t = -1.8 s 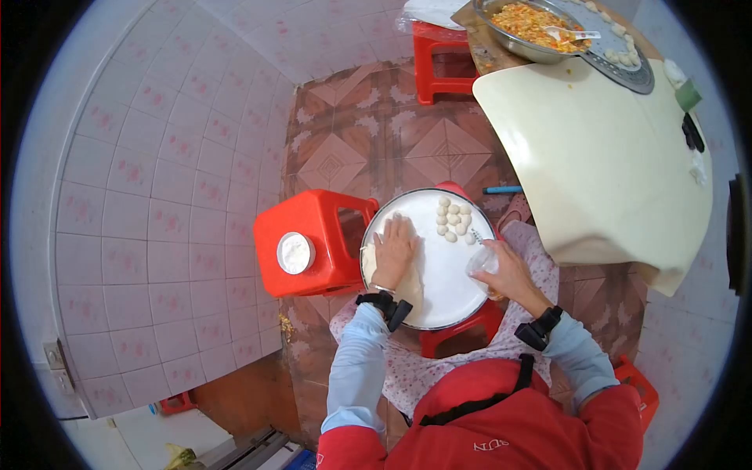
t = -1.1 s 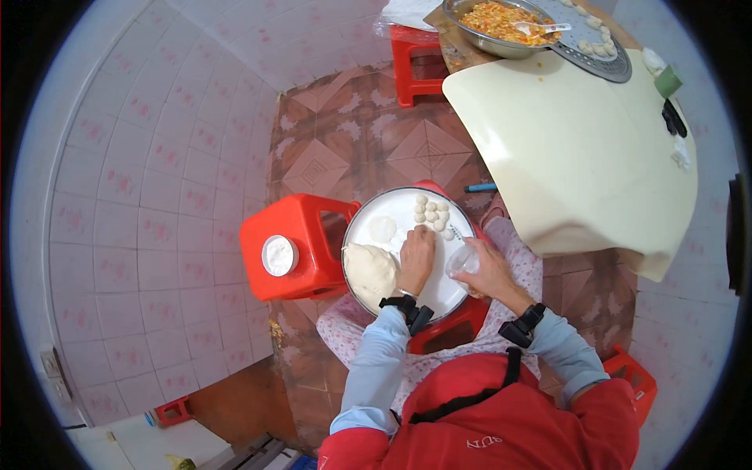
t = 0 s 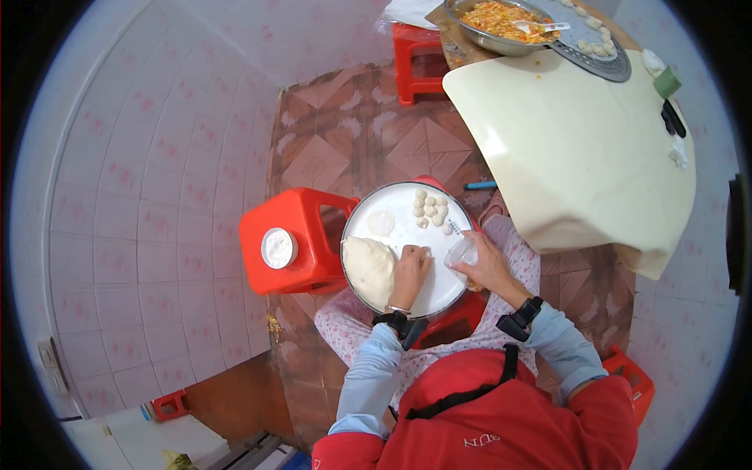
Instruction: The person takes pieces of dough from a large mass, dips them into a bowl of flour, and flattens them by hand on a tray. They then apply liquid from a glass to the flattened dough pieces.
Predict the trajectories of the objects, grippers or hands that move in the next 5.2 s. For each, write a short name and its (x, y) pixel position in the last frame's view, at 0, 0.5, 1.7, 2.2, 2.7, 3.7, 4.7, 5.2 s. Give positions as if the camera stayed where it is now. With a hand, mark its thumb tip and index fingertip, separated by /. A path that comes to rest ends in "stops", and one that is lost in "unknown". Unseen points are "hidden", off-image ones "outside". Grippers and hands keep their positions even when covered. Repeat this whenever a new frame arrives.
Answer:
clear drinking glass with amber base: (463, 256) (462, 256) (427, 264) (447, 267) (449, 265) (438, 275) (436, 273) (443, 272)
small piece of dough: (427, 254) (429, 271) (412, 276) (425, 283) (373, 276) (281, 250) stops
left hand: (428, 261)/(425, 246) (428, 275)/(422, 260) (404, 268)/(406, 265) (416, 268)/(423, 261) (368, 275)/(372, 268) (282, 249)/(279, 249) (288, 248)/(285, 246) (277, 253)/(277, 250)

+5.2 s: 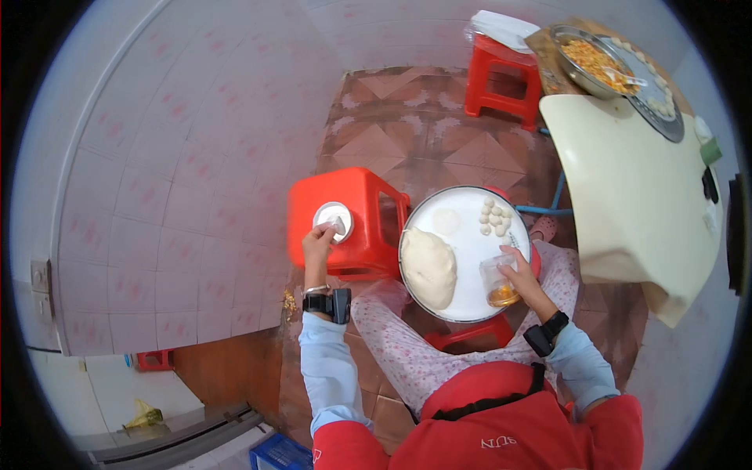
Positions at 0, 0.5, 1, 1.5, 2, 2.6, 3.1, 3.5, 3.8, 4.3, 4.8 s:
clear drinking glass with amber base: (499, 281) (515, 284) (509, 278) (506, 277) (505, 272) (479, 272) (477, 272) (487, 279) (511, 253) (516, 261) (503, 268)
small piece of dough: (337, 227) hidden hidden hidden (480, 280) hidden hidden hidden (481, 276) (481, 272) (485, 282)
left hand: (333, 228)/(333, 225) (471, 264)/(467, 266) (479, 288)/(477, 280) (450, 296)/(447, 291) (467, 294)/(467, 288) (468, 269)/(462, 257) (466, 272)/(458, 254) (462, 286)/(461, 274) (469, 280)/(471, 268) (482, 287)/(482, 280) (483, 299)/(488, 285)
right hand: (497, 268)/(500, 250) (514, 269)/(519, 252) (494, 281)/(511, 248) (488, 283)/(502, 242) (486, 277)/(505, 238) (468, 292)/(463, 246) (466, 289)/(459, 248) (483, 299)/(475, 255) (506, 251)/(523, 216) (511, 258)/(527, 226) (492, 274)/(511, 234)

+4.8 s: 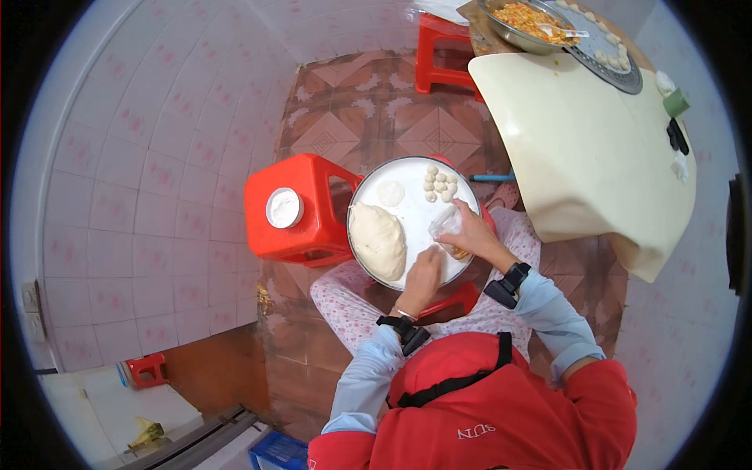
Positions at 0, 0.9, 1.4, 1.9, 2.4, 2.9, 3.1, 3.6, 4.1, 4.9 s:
clear drinking glass with amber base: (450, 233) (442, 226) (440, 243) (467, 224) (463, 226) (458, 228) (444, 237) (451, 226) (434, 244) (427, 238)
left hand: (436, 267)/(439, 252) (429, 216)/(423, 210) (425, 240)/(421, 232) (428, 240)/(424, 234) (425, 242)/(420, 240) (425, 264)/(433, 249) (430, 273)/(432, 259) (427, 278)/(430, 267) (398, 267)/(398, 257) (397, 264)/(399, 254)
right hand: (438, 240)/(456, 199) (428, 240)/(426, 202) (433, 264)/(422, 220) (458, 218)/(468, 191) (454, 229)/(469, 192) (447, 235)/(464, 193) (432, 252)/(440, 207) (433, 226)/(450, 186) (418, 260)/(412, 229) (406, 246)/(405, 223)

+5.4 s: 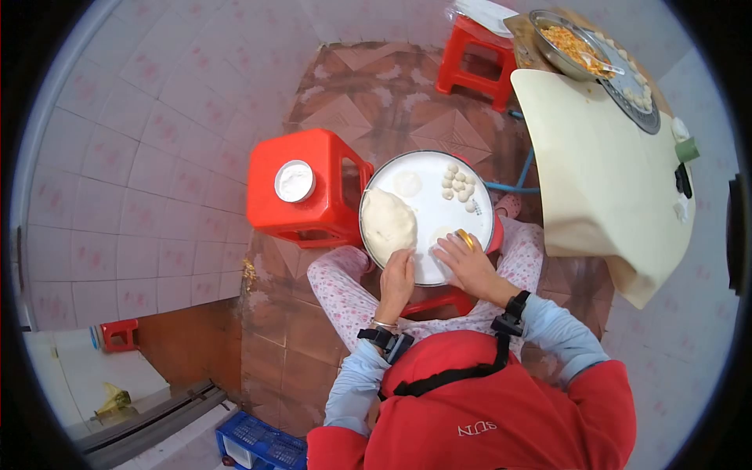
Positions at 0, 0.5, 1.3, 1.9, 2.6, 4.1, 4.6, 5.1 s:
clear drinking glass with amber base: (454, 254) (466, 236) (490, 233) (454, 245) (477, 226) (468, 230) (467, 229) (439, 224)
left hand: (409, 260)/(412, 251) (425, 254)/(428, 247) (435, 241)/(428, 244) (442, 276)/(438, 260) (450, 274)/(449, 254) (440, 269)/(443, 254) (442, 266)/(443, 247) (440, 273)/(442, 255)
right hand: (450, 278)/(436, 247) (467, 262)/(475, 210) (484, 247)/(504, 208) (441, 260)/(440, 218) (466, 218)/(486, 194) (452, 217)/(470, 196) (454, 228)/(471, 198) (424, 239)/(425, 206)

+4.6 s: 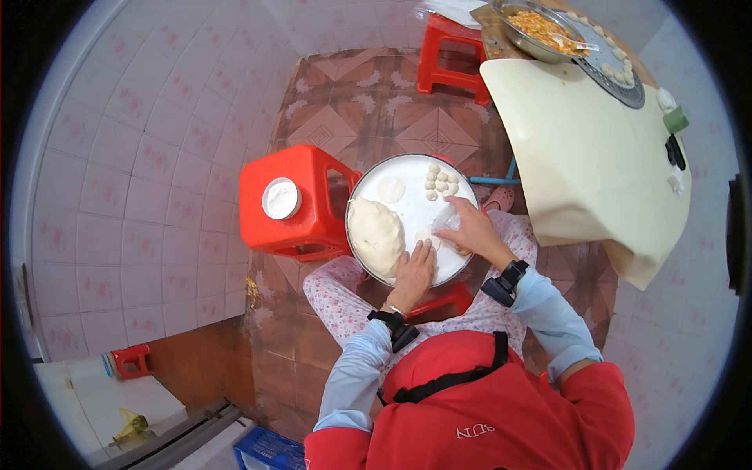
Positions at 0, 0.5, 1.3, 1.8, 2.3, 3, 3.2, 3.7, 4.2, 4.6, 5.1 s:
clear drinking glass with amber base: (451, 229) (423, 227) (441, 235) (440, 225) (459, 222) (448, 224) (451, 229) (449, 229) (435, 235) (460, 222) (449, 236)
left hand: (432, 267)/(431, 248) (431, 275)/(431, 257) (430, 273)/(429, 257) (431, 276)/(428, 258) (437, 278)/(433, 258) (431, 277)/(432, 257) (428, 267)/(433, 249) (432, 277)/(429, 255) (437, 281)/(435, 263) (429, 269)/(428, 251) (428, 275)/(428, 258)
right hand: (438, 229)/(453, 197) (410, 243)/(408, 210) (422, 242)/(434, 206) (416, 217)/(435, 193) (442, 214)/(462, 188) (426, 214)/(447, 189) (433, 226)/(452, 193) (430, 234)/(447, 201) (417, 242)/(426, 212) (443, 211)/(463, 192) (433, 238)/(447, 205)

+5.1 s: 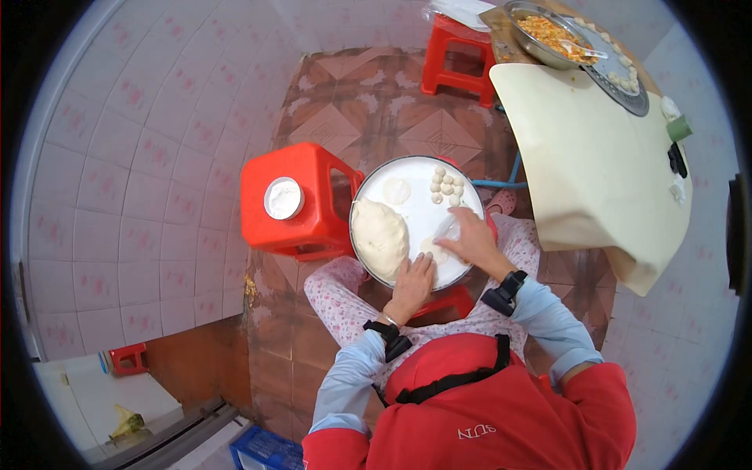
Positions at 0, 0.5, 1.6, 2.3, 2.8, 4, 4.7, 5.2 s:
clear drinking glass with amber base: (455, 240) (455, 234) (451, 237) (438, 238) (468, 226) (471, 222) (461, 227) (448, 239)
right hand: (438, 241)/(453, 208) (437, 227)/(458, 202) (432, 232)/(451, 205) (427, 254)/(423, 218) (452, 223)/(470, 194) (455, 214)/(477, 188) (446, 216)/(469, 190) (435, 256)/(433, 217)

